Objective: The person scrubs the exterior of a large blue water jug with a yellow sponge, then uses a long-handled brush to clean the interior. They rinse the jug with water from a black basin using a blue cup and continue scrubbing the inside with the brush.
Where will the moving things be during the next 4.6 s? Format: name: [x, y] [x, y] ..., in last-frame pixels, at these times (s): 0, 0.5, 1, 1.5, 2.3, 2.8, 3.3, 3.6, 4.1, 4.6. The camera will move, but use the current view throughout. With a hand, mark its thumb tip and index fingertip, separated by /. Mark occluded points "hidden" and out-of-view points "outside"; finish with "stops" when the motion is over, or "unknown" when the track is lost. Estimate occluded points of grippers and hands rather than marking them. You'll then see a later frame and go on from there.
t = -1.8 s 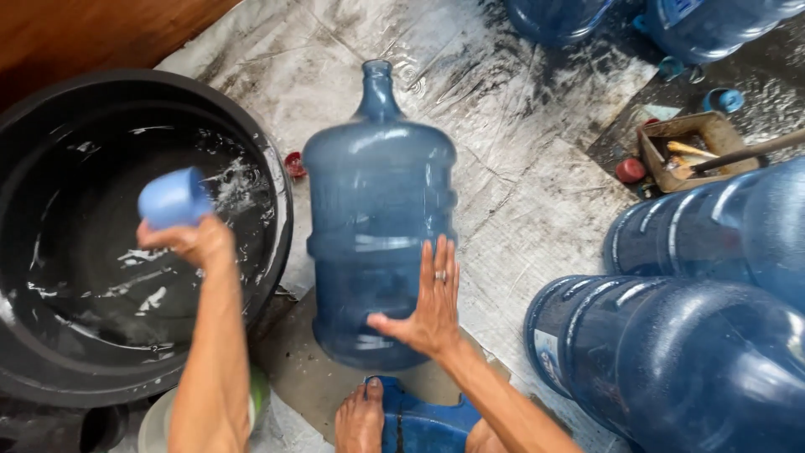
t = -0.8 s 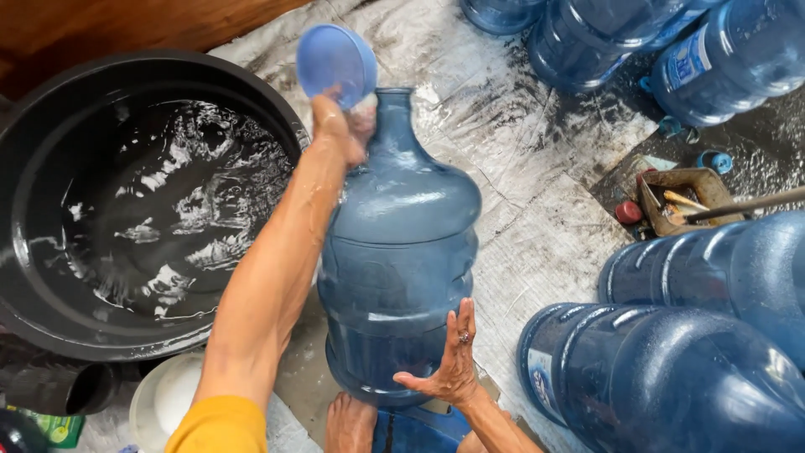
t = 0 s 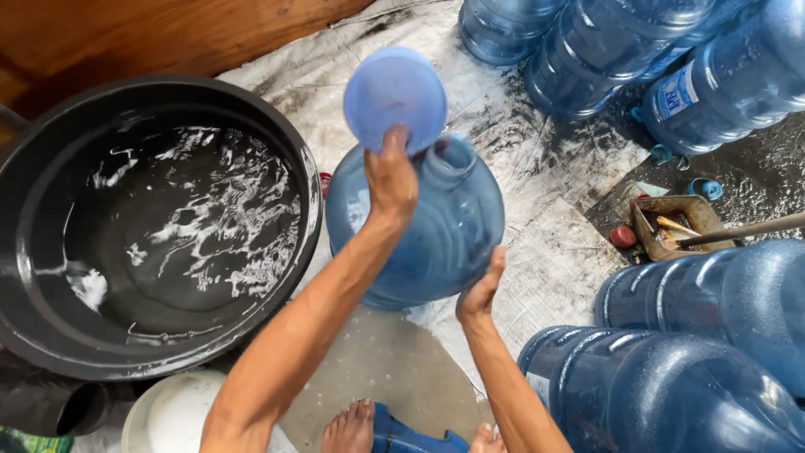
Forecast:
small blue plastic cup: [395, 101] [408, 111] [220, 277] [288, 132] [238, 181] [132, 439] [163, 412] [170, 414] [168, 415] [238, 262]
large blue water jug: [415, 224] [413, 226] [506, 210] [426, 224] [431, 211] [436, 206] [441, 201] [430, 229] [425, 243] [415, 240]
left hand: [410, 112]/[408, 121] [379, 126]/[356, 72] [229, 287]/[196, 277] [302, 160]/[273, 135] [241, 203]/[190, 182] [128, 444]/outside [185, 395]/[150, 415] [172, 414]/[156, 419] [151, 438]/[160, 417] [197, 273]/[242, 255]
right hand: [507, 245]/[481, 218] [393, 150]/[410, 143] [560, 92]/[591, 87] [418, 136]/[426, 105] [442, 88]/[473, 82] unknown

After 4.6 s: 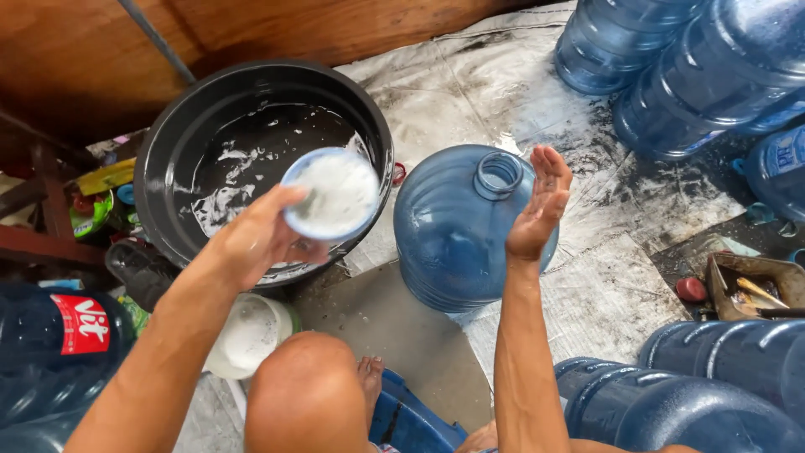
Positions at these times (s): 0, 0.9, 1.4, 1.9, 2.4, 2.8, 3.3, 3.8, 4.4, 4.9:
small blue plastic cup: [330, 194] [458, 89] [476, 61] [495, 41] [545, 88] [217, 199] [229, 324] [238, 324] [232, 331] [341, 190]
left hand: [303, 191]/[332, 192] [448, 62]/[420, 62] [477, 35]/[438, 26] [514, 38]/outside [544, 135]/[542, 43] [180, 199]/[225, 202] [246, 324]/[209, 328] [247, 313]/[225, 327] [221, 346]/[227, 337] [317, 189]/[329, 173]
right hand: [571, 197]/[548, 151] [585, 196]/[583, 163] [585, 196]/[582, 161] [585, 196]/[583, 163] [580, 194]/[575, 165] [546, 183]/[544, 173] [554, 186]/[545, 181] [545, 181]/[534, 177] [536, 183]/[539, 174] [540, 179]/[550, 170]

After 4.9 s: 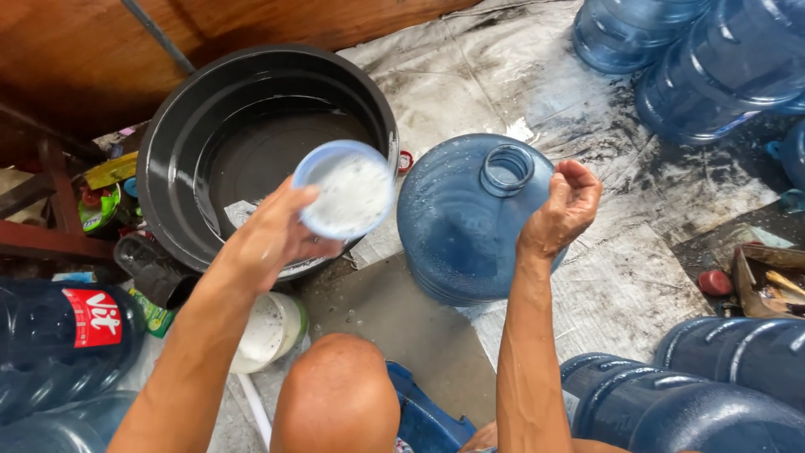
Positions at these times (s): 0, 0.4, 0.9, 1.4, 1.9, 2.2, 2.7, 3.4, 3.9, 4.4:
small blue plastic cup: [343, 190] [454, 106] [449, 66] [469, 39] [543, 88] [299, 163] [253, 322] [266, 320] [245, 270] [446, 114]
left hand: [316, 190]/[330, 170] [443, 87]/[423, 80] [469, 53]/[425, 21] [508, 42]/outside [532, 154]/[541, 55] [257, 170]/[271, 171] [255, 317]/[222, 334] [241, 332]/[237, 325] [209, 287]/[216, 269] [426, 114]/[415, 108]
right hand: [557, 174]/[569, 165] [564, 176]/[572, 164] [570, 179]/[573, 166] [577, 179]/[574, 167] [591, 187]/[576, 170] [585, 183]/[576, 173] [575, 186]/[582, 177] [575, 187]/[588, 183] [569, 186]/[574, 177] [576, 183]/[578, 171]

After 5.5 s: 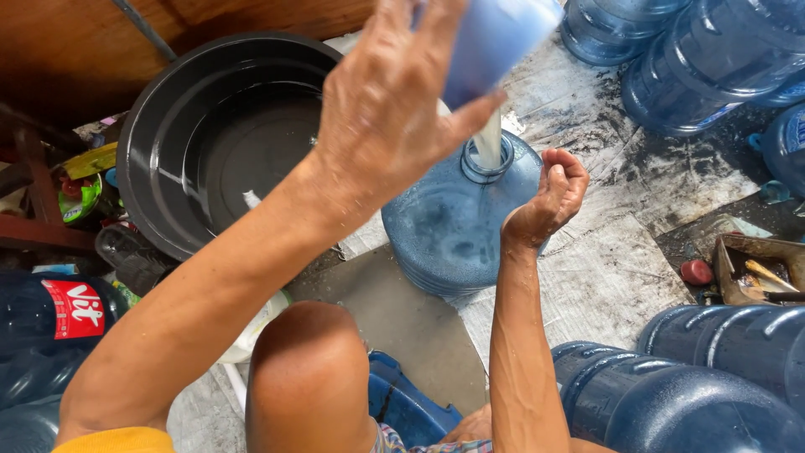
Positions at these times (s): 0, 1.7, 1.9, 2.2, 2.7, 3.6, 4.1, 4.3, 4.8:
small blue plastic cup: [491, 40] [250, 303] stops
large blue water jug: [455, 220] [455, 220] [455, 220] [455, 220] [455, 220] [455, 220] [455, 220] [465, 207] [467, 209]
long white brush with blue bristles: [238, 386] outside [125, 439] [173, 250] [333, 147] [345, 123] [198, 2] [314, 30] [518, 78]
left hand: [499, 94]/outside outside outside [152, 381]/[163, 390] [177, 268]/[204, 241] [233, 164]/[194, 194] [375, 104]/[371, 83] unknown

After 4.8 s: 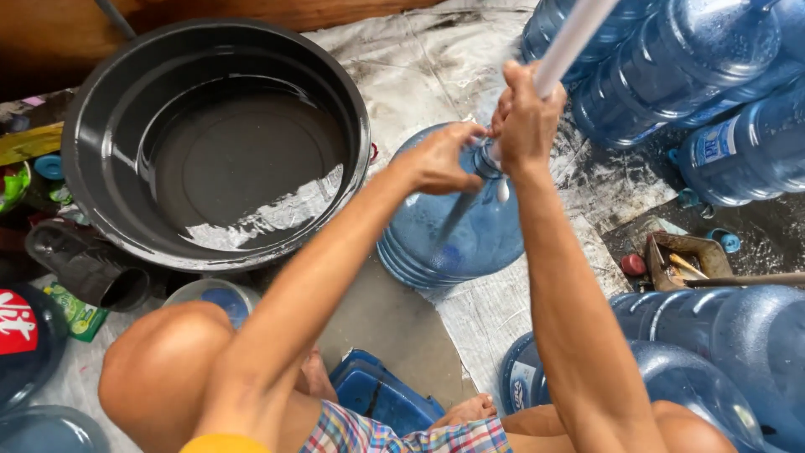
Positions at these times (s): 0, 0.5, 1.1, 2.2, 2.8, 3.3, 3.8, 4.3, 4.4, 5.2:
large blue water jug: [453, 214] [453, 212] [454, 201] [456, 213] [464, 225] [470, 230] [459, 217] [462, 212] [462, 219] [465, 219]
long white brush with blue bristles: [535, 98] [514, 86] [530, 86] [542, 100] [548, 94] [553, 104] [558, 105] [557, 111] [569, 87] [568, 76]
left hand: [482, 182]/[486, 135] [504, 167]/[494, 152] [512, 177]/[487, 148] [527, 190]/[497, 155] [528, 196]/[499, 154] [537, 202]/[506, 169] [527, 205]/[493, 161] [531, 202]/[498, 152] [538, 204]/[509, 155] [536, 195]/[508, 152]
right hand: [510, 71]/[520, 81] [478, 63]/[488, 108] [488, 81]/[510, 109] [508, 95]/[528, 120] [519, 84]/[533, 111] [526, 91]/[538, 116] [511, 107]/[533, 129] [537, 87]/[549, 117] [538, 83]/[547, 114] [533, 70]/[549, 103]

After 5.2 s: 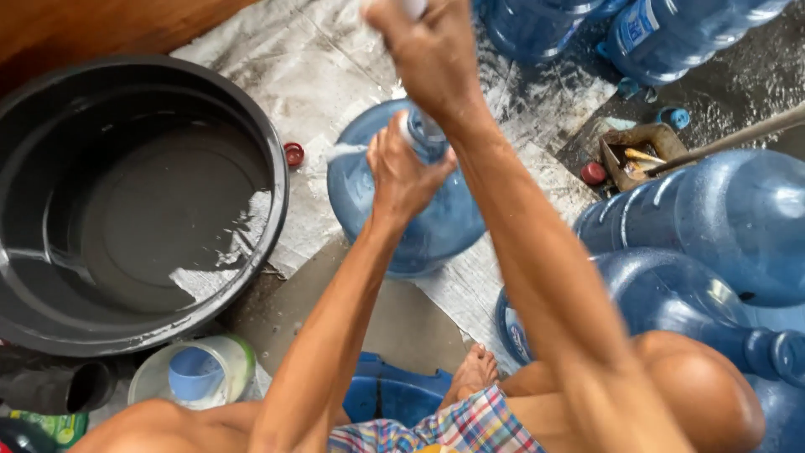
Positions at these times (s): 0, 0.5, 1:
long white brush with blue bristles: [415, 18] [390, 32] [394, 48]
left hand: [451, 153]/[408, 116] [447, 157]/[404, 128] [442, 154]/[390, 120]
right hand: [375, 23]/[405, 56] [363, 44]/[390, 68] [359, 48]/[383, 69]

